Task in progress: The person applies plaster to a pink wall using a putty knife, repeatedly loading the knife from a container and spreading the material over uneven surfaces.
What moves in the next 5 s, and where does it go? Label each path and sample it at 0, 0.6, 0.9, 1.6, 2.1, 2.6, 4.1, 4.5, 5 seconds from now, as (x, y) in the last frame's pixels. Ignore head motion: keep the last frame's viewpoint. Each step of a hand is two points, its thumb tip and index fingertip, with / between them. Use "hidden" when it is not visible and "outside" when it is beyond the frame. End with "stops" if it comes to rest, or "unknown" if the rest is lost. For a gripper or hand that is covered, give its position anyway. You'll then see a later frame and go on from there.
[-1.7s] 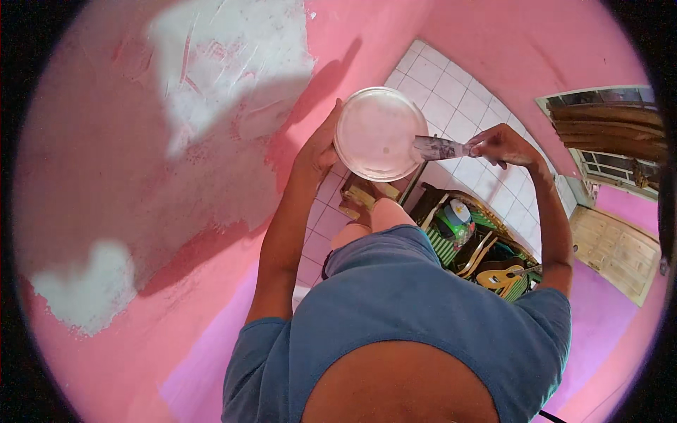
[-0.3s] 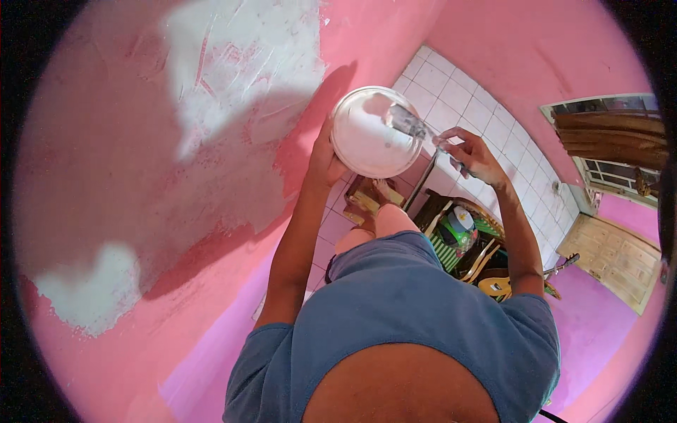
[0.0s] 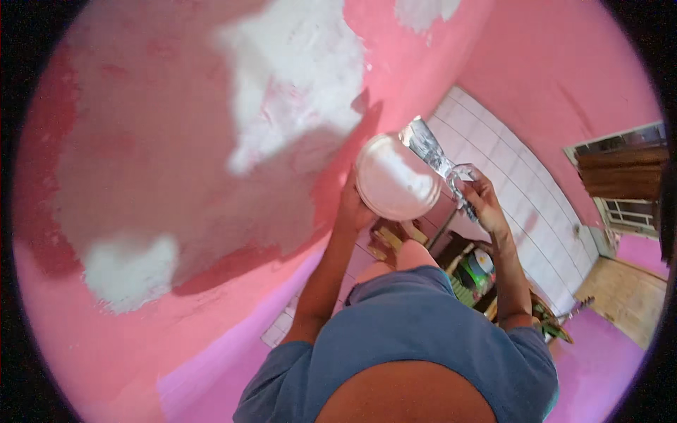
round white plastic lid: (398, 178) (356, 222) (369, 223) (374, 218) (373, 224) (375, 217) (367, 226) (369, 230) (365, 235)
metal putty knife: (439, 162) (298, 105) (265, 113) (294, 95) (312, 87) (360, 58) (255, 173) (263, 72) (258, 46)
left hand: (353, 169)/(375, 156) (318, 214)/(335, 201) (330, 216)/(347, 206) (353, 217)/(355, 199) (340, 217)/(356, 206) (339, 210)/(356, 201) (337, 241)/(345, 230) (336, 230)/(350, 219) (334, 228)/(349, 218)
right hand: (456, 184)/(449, 175) (331, 145)/(325, 118) (314, 133)/(295, 119) (335, 115)/(313, 100) (354, 102)/(334, 92) (395, 73)/(369, 56) (281, 208)/(275, 185) (277, 148)/(281, 106) (278, 128)/(276, 83)

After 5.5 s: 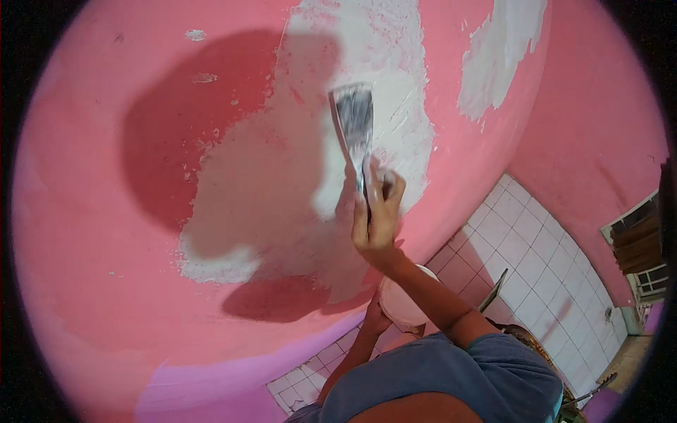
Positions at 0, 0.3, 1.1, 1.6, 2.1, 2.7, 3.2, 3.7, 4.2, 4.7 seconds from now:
round white plastic lid: (407, 299) (412, 297) (417, 292) (428, 284) hidden hidden hidden (433, 274) (431, 274) (427, 276)
metal putty knife: (358, 137) (348, 210) (431, 123) (432, 110) (429, 100) (452, 93) (420, 75) (391, 93) (392, 118) (390, 135)
left hand: (380, 288)/(395, 283) (380, 289)/(395, 284) (390, 284)/(403, 276) (395, 274)/(413, 268) unknown
right hand: (363, 199)/(368, 167) (361, 238)/(360, 218) (458, 144)/(438, 132) (455, 130)/(440, 119) (450, 128)/(433, 115) (469, 116)/(455, 102) (451, 98)/(431, 89) (441, 95)/(415, 92) (437, 111)/(411, 118) (433, 123)/(414, 115)

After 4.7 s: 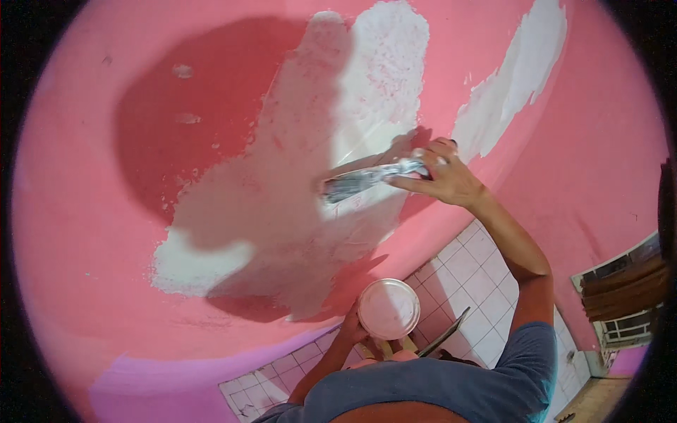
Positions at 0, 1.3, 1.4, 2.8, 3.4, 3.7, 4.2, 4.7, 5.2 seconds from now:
round white plastic lid: (388, 309) (437, 256) (442, 253) (455, 246) (451, 247) (455, 247) (463, 247) (465, 246) (455, 256)
metal putty knife: (373, 177) (460, 269) (463, 273) (477, 289) (490, 301) (492, 283) (481, 280) (478, 289) (501, 322)
left hand: (358, 297)/(377, 294) (404, 251)/(424, 246) (412, 248)/(430, 242) (423, 241)/(441, 236) (418, 240)/(439, 235) (425, 241)/(446, 235) (430, 238)/(449, 234) (431, 237)/(454, 235) (423, 246)/(447, 245)
right hand: (418, 171)/(401, 162) (466, 302)/(464, 290) (468, 306)/(468, 291) (491, 310)/(482, 300) (497, 329)/(498, 319) (494, 313)/(502, 299) (492, 317)/(494, 305) (485, 321)/(482, 314) (502, 348)/(500, 337)

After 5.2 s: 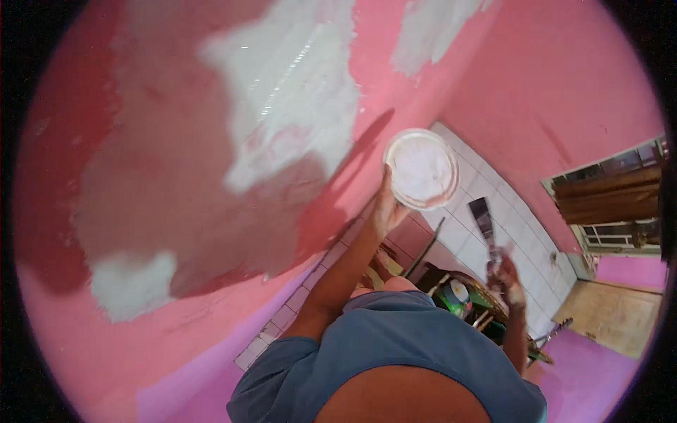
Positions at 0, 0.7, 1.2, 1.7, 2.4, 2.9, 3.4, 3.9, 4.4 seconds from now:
round white plastic lid: (421, 169) (352, 230) (346, 245) (349, 244) (354, 240) (357, 237) (355, 237) (359, 237) (361, 233)
metal putty knife: (488, 233) (349, 137) (276, 136) (264, 112) (335, 33) (277, 107) (338, 69) (384, 5) (288, 53)
left hand: (383, 165)/(409, 158) (315, 237)/(340, 222) (312, 254)/(335, 239) (318, 253)/(337, 237) unknown
right hand: (496, 262)/(489, 248) (376, 158)/(381, 139) (335, 113)/(305, 120) (327, 96)/(295, 99) (376, 45)/(355, 27) (333, 91)/(308, 89) (375, 71)/(364, 56) (411, 27)/(401, 8) (342, 41)/(314, 36)

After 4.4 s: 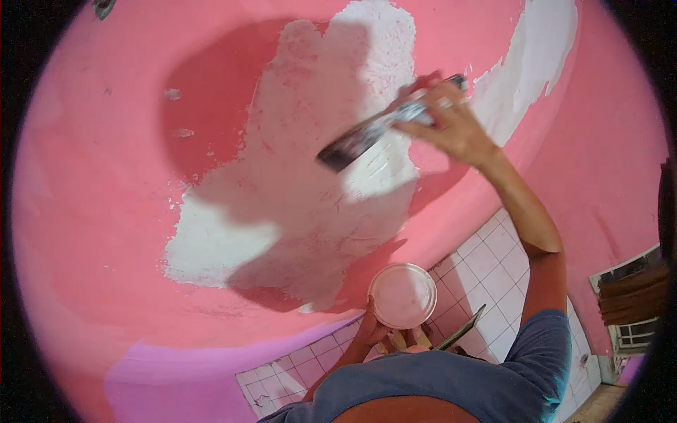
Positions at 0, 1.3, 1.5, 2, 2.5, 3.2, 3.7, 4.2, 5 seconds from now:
metal putty knife: (376, 130) (341, 122) (396, 16) (367, 116) (360, 186) (348, 191) (354, 188) (314, 37) (379, 184)
right hand: (417, 128)/(396, 122) (394, 90)/(349, 106) (452, 16)/(407, 1) (412, 75)/(371, 99) (408, 153)/(370, 169) (395, 156)/(356, 177) (406, 150)/(368, 167) outside/(306, 4) (434, 151)/(394, 166)

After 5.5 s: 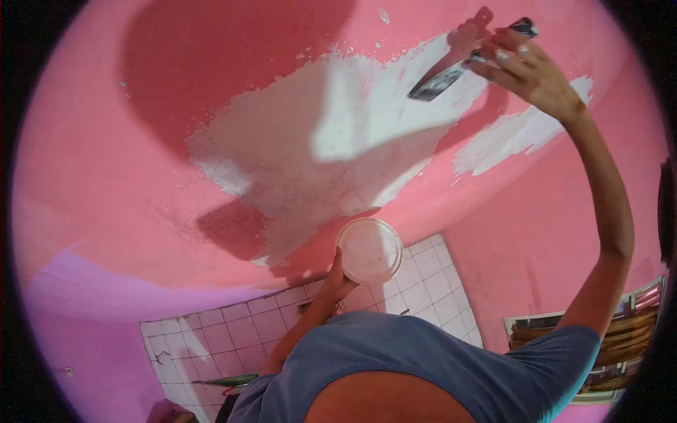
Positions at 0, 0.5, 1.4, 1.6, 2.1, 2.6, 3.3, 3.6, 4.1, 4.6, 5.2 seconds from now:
round white plastic lid: (369, 251) (369, 251) (368, 252) (368, 252) (369, 251) (370, 250) (361, 254) (369, 257) (373, 254) (366, 260) (360, 266)
metal putty knife: (455, 72) (418, 107) (447, 47) (415, 139) (469, 45) (434, 45) (441, 197) (430, 196) (391, 153) (450, 140) (429, 137)
right hand: (501, 79)/(469, 63) (465, 97)/(435, 92) (505, 60)/(467, 46) (460, 129)/(433, 126) (527, 56)/(495, 38) (494, 42)/(456, 28) (479, 198)/(467, 177) (454, 208)/(456, 192) (427, 161)/(421, 150) (467, 153)/(474, 139) (455, 150)/(454, 134)

